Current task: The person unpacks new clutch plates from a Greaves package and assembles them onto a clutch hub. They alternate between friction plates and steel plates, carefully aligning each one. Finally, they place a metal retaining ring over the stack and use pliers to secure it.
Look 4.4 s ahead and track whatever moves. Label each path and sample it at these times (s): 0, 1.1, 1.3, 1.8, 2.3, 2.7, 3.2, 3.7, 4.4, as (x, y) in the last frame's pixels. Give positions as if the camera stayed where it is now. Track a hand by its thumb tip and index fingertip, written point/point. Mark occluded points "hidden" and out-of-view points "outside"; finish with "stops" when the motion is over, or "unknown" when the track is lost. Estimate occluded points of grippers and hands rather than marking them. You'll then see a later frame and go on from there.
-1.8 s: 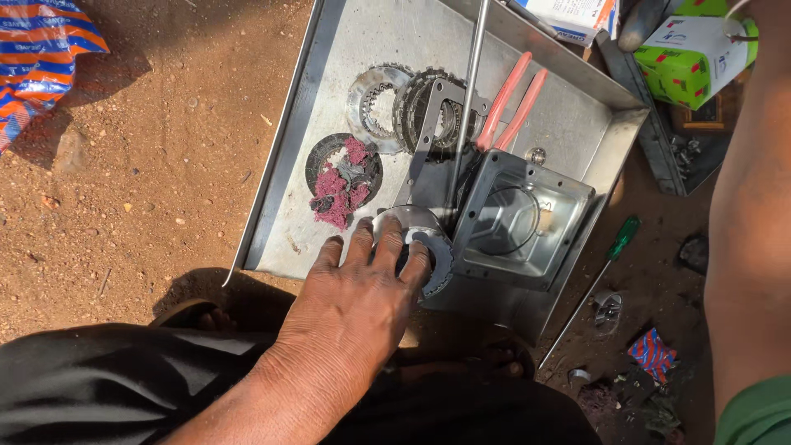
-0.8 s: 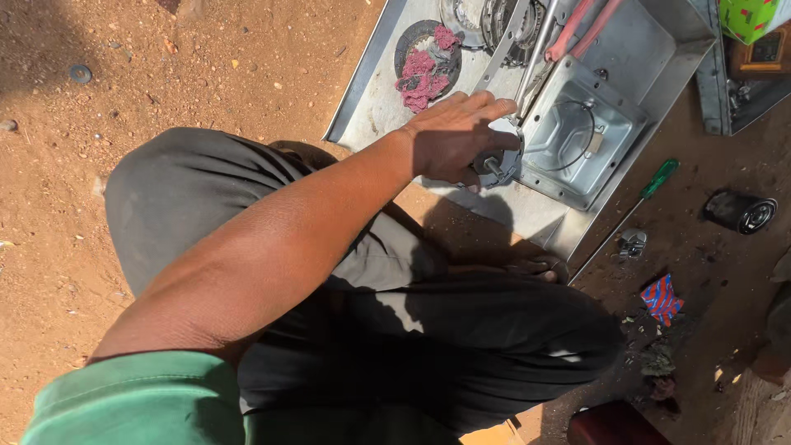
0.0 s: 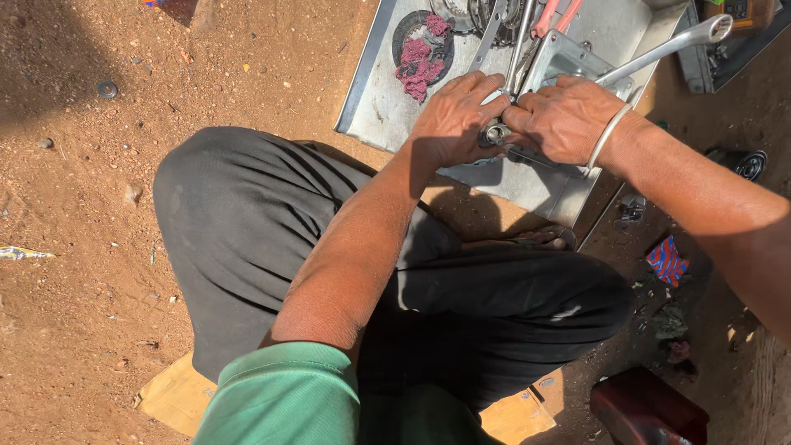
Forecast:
silver offset ring wrench: (608, 78) (517, 171) (578, 152) (601, 86) (610, 94) (602, 92) (612, 100) (615, 43) hidden
thin metal retaining ring: (551, 110) (551, 110) (551, 110) (551, 110) (551, 110) (551, 110) (551, 110) (551, 110) (535, 142)
left hand: (509, 151)/(506, 97) (484, 137)/(493, 95) (499, 146)/(497, 93) (507, 155)/(508, 109) (502, 148)/(508, 88) (497, 154)/(503, 96) (499, 155)/(518, 95) (467, 82)/(467, 50) (443, 76)/(426, 66)
right hand: (513, 140)/(524, 119) (484, 150)/(496, 152) (506, 150)/(514, 145) (525, 139)/(531, 130) (517, 137)/(517, 125) (524, 134)/(518, 131) (544, 123)/(558, 125) (631, 37)/(637, 40) (579, 125)/(581, 125)

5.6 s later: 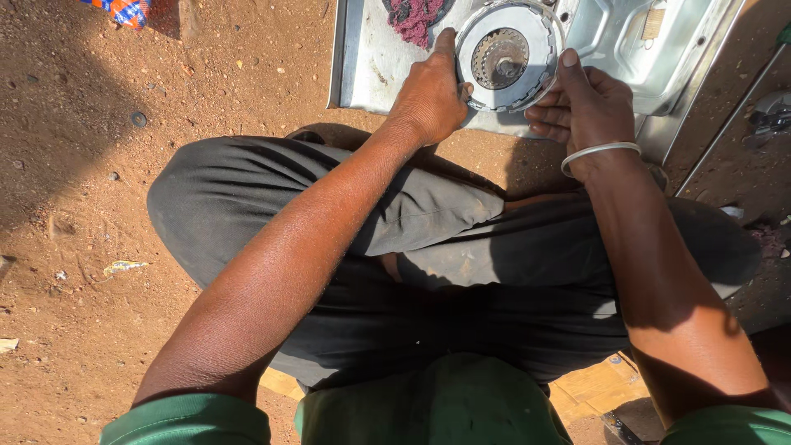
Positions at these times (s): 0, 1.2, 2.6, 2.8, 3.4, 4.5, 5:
thin metal retaining ring: (509, 56) (503, 61) (511, 53) (511, 49) (516, 53) (492, 50) (492, 50)
left hand: (466, 89)/(450, 30) (466, 96)/(449, 35) (476, 96)/(456, 37) (476, 91)/(454, 29) (485, 92)/(462, 7) (430, 107)/(527, 20) (459, 121)/(509, 9)
right hand: (571, 56)/(557, 88) (567, 59)/(551, 110) (544, 89)/(516, 119) (544, 82)/(514, 114) (529, 98)/(525, 100) unknown

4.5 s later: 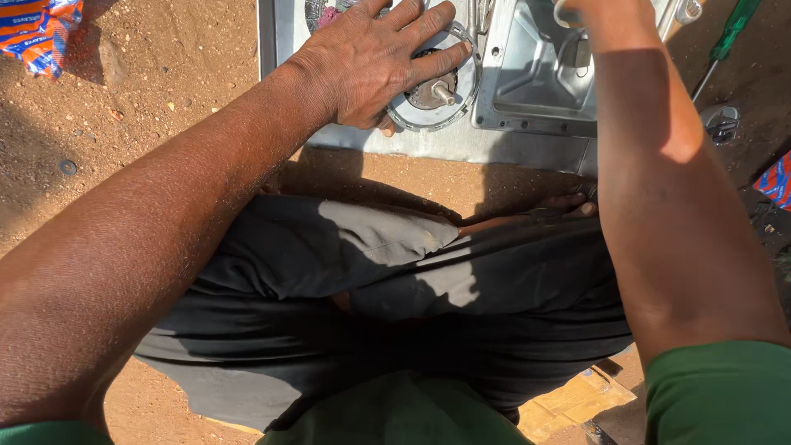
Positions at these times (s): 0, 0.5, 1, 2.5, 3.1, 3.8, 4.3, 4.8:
red-handled pliers: hidden hidden hidden (492, 129) (502, 120) (480, 137) (485, 134) outside
left hand: (383, 133)/(468, 47) (415, 145)/(448, 38) (404, 137)/(430, 18) (415, 142)/(447, 33) (422, 146)/(450, 35) (426, 144)/(447, 29) (433, 133)/(449, 19) (379, 115)/(460, 31)

